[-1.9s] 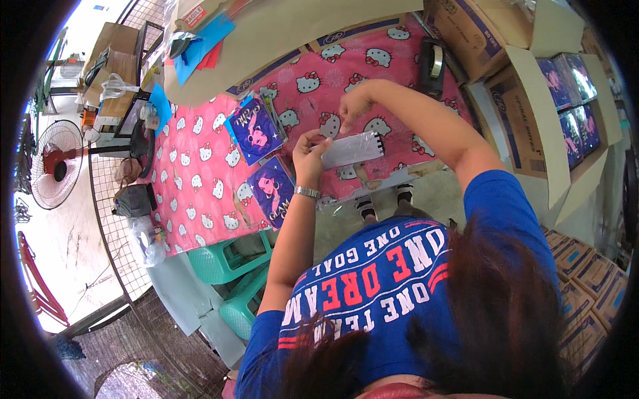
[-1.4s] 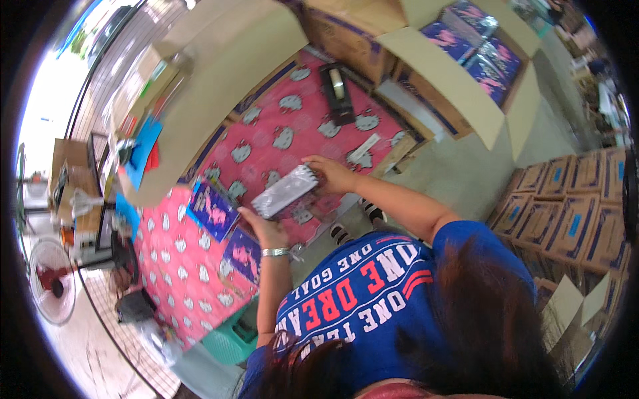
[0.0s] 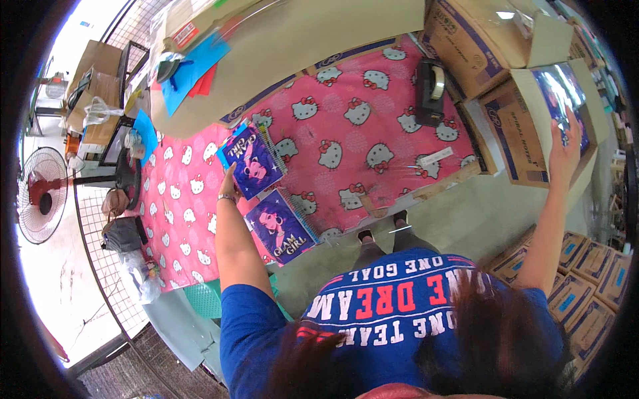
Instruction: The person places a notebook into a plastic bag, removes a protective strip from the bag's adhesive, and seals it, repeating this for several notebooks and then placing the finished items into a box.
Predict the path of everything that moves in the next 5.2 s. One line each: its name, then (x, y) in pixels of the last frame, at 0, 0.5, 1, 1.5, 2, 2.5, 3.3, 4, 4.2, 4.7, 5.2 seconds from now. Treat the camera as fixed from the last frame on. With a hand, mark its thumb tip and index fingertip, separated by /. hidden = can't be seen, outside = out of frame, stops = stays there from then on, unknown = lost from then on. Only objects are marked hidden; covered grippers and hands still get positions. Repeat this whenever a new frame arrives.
stack of purple and blue spiral notebooks: (251, 160) (260, 147) (335, 190) (356, 190) (348, 195) (357, 179) (355, 164) (359, 167) stops
clear plastic wrapping sheet: hidden hidden hidden hidden hidden hidden (349, 210) (348, 212) (351, 214) (358, 183) (354, 136)
left hand: (239, 162)/(246, 165) (243, 150)/(245, 148) (289, 199)/(294, 167) (349, 204)/(346, 190) (349, 208)/(350, 194) (336, 198)/(333, 173) (338, 237)/(340, 230) (305, 224)/(308, 220) (289, 218)/(291, 217) (369, 215)/(369, 188) (350, 192)/(351, 169)
right hand: (558, 123)/(569, 110) (423, 136)/(421, 113) (366, 195)/(367, 155) (377, 204)/(380, 164) (365, 227)/(370, 166) (362, 193)/(382, 164) (375, 155)/(387, 172) (398, 222)/(393, 209) (410, 216)/(406, 212) (407, 149)/(406, 139) (366, 126)/(366, 123)

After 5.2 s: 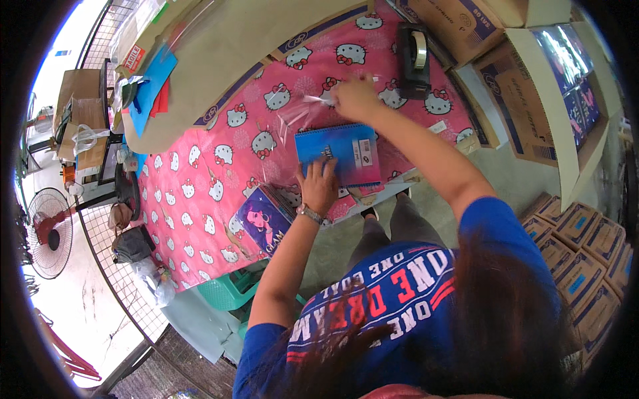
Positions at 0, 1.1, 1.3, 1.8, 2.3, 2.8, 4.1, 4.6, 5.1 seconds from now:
stack of purple and blue spiral notebooks: (337, 157) (338, 150) (345, 148) (339, 148) (339, 151) (339, 152) (336, 168) (319, 163) (316, 164)
clear plastic wrapping sheet: (329, 120) (339, 154) (342, 147) (338, 148) (338, 151) (340, 152) (345, 169) (316, 150) (314, 154)
left hand: (334, 180)/(331, 156) (330, 156)/(329, 136) (325, 156)/(327, 147) (327, 163)/(326, 147) (333, 187)/(328, 152) (336, 186)/(335, 156) (335, 206)/(318, 175) (274, 159)/(285, 139) (278, 163)/(287, 142)
right hand: (341, 108)/(342, 104) (375, 186)/(378, 170) (324, 201)/(329, 168) (432, 88)/(437, 87) (421, 87)/(420, 89) (338, 147)/(343, 146) (346, 132)/(354, 128) (349, 145)/(329, 124) (338, 144)/(318, 128)

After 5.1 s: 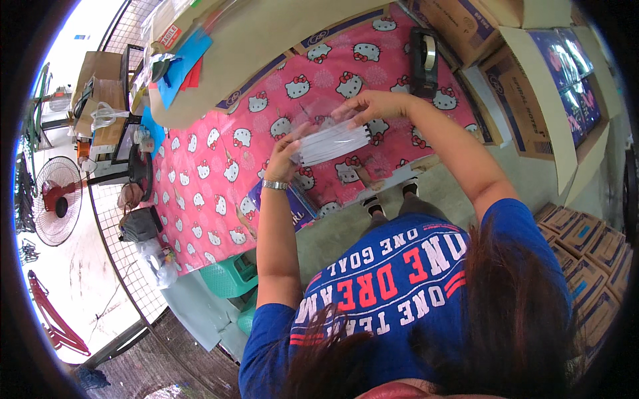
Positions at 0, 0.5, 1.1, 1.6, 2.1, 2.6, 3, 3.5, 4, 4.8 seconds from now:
stack of purple and blue spiral notebooks: (332, 142) (335, 143) (335, 142) (337, 148) (332, 139) (332, 141) (333, 141) (336, 135) (334, 157) (348, 151)
clear plastic wrapping sheet: (329, 135) (335, 137) (334, 138) (335, 145) (332, 138) (333, 139) (332, 139) (336, 135) (322, 147) (343, 144)
left hand: (297, 140)/(306, 124) (326, 183)/(321, 154) (317, 140)/(316, 125) (327, 168)/(325, 147) (318, 151)/(312, 144) (314, 139)/(313, 133) (313, 135)/(315, 131) (303, 160)/(309, 154) (331, 182)/(317, 155) (294, 151)/(302, 140)
right hand: (351, 126)/(334, 113) (364, 129)/(347, 114) (353, 129)/(339, 118) (361, 155)/(354, 139) (370, 90)/(372, 90) (426, 100)/(425, 102) (323, 118)/(335, 104) (319, 146)/(297, 120) (381, 161)/(360, 117) (375, 141)/(362, 117)

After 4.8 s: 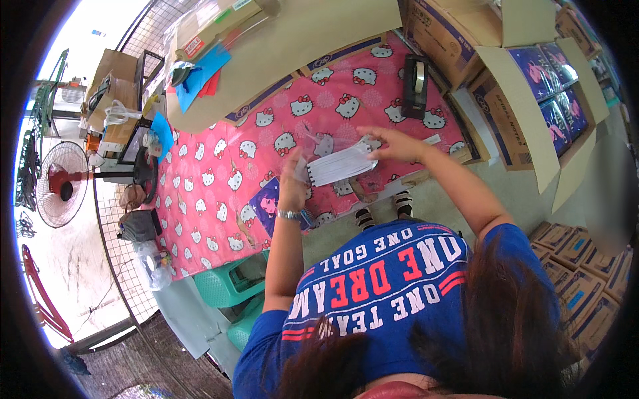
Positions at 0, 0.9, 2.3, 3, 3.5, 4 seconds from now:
left hand: (293, 161)/(301, 153) (344, 182)/(338, 170) (354, 192)/(358, 170) (317, 155)/(315, 146) (334, 183)/(326, 159) (331, 164)/(323, 152)
right hand: (367, 155)/(356, 133) (346, 174)/(337, 158) (360, 152)/(372, 135) (332, 132)/(330, 135) (357, 181)/(331, 141) (411, 87)/(413, 84)

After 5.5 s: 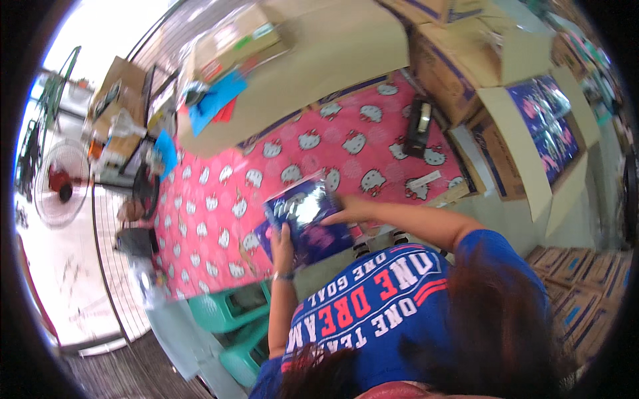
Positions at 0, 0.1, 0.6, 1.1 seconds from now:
stack of purple and blue spiral notebooks: (308, 219) (287, 229) (272, 233) (389, 139)
wrapped pack of purple spiral notebooks: (268, 239) (273, 239) (299, 236) (553, 173)
clear plastic wrapping sheet: (306, 214) (287, 227) (272, 233) (389, 139)
left hand: (285, 225)/(287, 221) (267, 233)/(269, 228) (263, 240)/(277, 236) (356, 147)/(391, 140)
right hand: (326, 226)/(322, 204) (296, 232)/(300, 214) (285, 250)/(298, 221) (531, 172)/(558, 147)

